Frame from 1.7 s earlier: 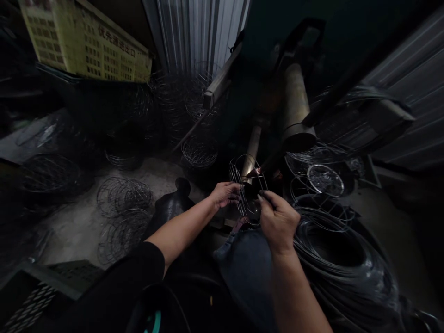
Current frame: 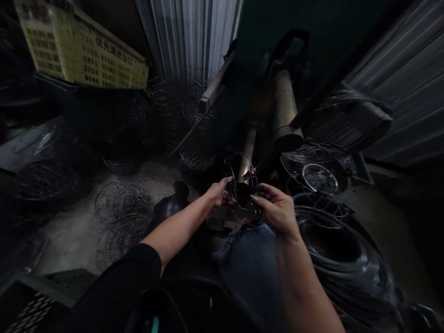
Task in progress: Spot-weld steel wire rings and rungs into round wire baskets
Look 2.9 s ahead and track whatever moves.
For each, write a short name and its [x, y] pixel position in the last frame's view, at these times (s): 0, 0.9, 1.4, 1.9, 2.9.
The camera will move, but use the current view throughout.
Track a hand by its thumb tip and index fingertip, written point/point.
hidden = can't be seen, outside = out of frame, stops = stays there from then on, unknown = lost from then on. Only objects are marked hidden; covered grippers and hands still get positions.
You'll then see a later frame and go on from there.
round wire basket: [242, 186] [249, 191] [247, 187] [245, 186] [252, 192]
right hand: [252, 195]/[255, 187] [260, 223]/[264, 216] [259, 194]/[263, 194] [260, 182]/[263, 184] unknown

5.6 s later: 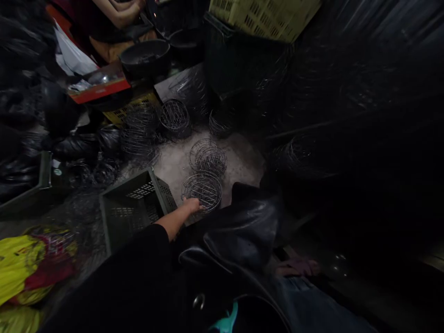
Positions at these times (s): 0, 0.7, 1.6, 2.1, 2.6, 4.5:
round wire basket: [215, 193] [283, 200] [315, 275] [332, 276] outside outside

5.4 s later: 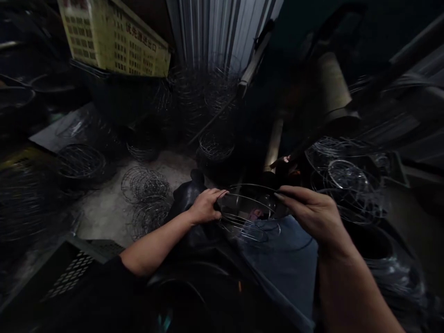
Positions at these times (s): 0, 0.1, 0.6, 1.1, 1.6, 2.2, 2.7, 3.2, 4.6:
round wire basket: [250, 212] [251, 213] [265, 187] [277, 184] [276, 177] [280, 168] [279, 166] [286, 168] [270, 174]
steel wire ring: [279, 218] [278, 217] [267, 179] [276, 176] [276, 173] [279, 164] [280, 161] [285, 163] [278, 173]
left hand: [219, 214]/[229, 193] [221, 211]/[234, 190] [241, 187]/[253, 185] [246, 180]/[259, 177] [249, 179]/[255, 180] [255, 169]/[256, 171] [256, 166]/[257, 167] [258, 167]/[258, 163] [261, 193]/[266, 178]
right hand: [278, 195]/[276, 191] [276, 196]/[275, 192] [281, 189]/[277, 186] [297, 187]/[297, 186] [299, 179]/[299, 183] [301, 171]/[306, 173] [302, 167]/[304, 170] [311, 175]/[318, 171] [289, 187]/[286, 186]

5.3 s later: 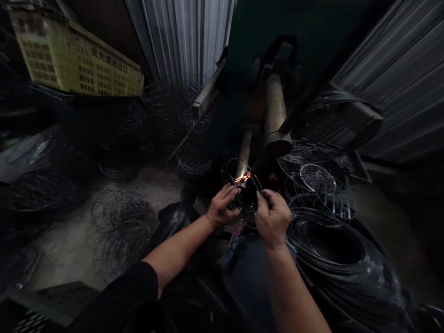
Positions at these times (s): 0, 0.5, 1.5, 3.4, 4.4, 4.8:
round wire basket: [242, 189] [245, 195] [247, 196] [244, 193] stops
left hand: [239, 207]/[241, 190] [244, 214]/[237, 189] [244, 209]/[234, 184] unknown
right hand: [262, 194]/[258, 195] [262, 216]/[260, 212] [265, 220]/[269, 213] [264, 203]/[264, 202] [253, 190]/[251, 192] [260, 218]/[257, 214]

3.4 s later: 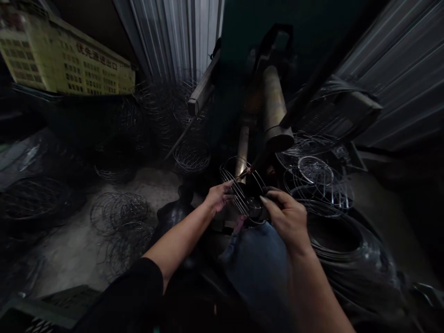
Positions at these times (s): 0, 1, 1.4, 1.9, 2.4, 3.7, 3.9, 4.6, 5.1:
right hand: [266, 199]/[265, 197] [254, 186]/[252, 188] [262, 213]/[259, 209] [258, 188]/[254, 188] [261, 206]/[260, 204] [258, 194]/[258, 189] [256, 193]/[256, 190] [260, 195]/[262, 188] [257, 184]/[258, 182]

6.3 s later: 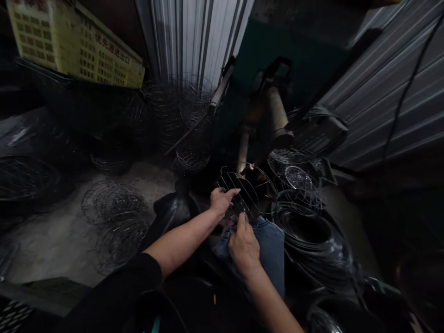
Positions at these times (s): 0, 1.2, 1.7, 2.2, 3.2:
round wire basket: [244, 191] [253, 190] [253, 185] [262, 183] [242, 190]
steel wire ring: [250, 190] [254, 188] [255, 183] [265, 178] [243, 186]
left hand: [239, 188]/[230, 190] [198, 198]/[194, 187] [196, 202]/[194, 190] [197, 202]/[193, 191] [185, 205]/[183, 195]
right hand: [236, 229]/[238, 213] [266, 224]/[263, 213] [265, 218]/[261, 210] [276, 217]/[272, 208] [236, 216]/[241, 209]

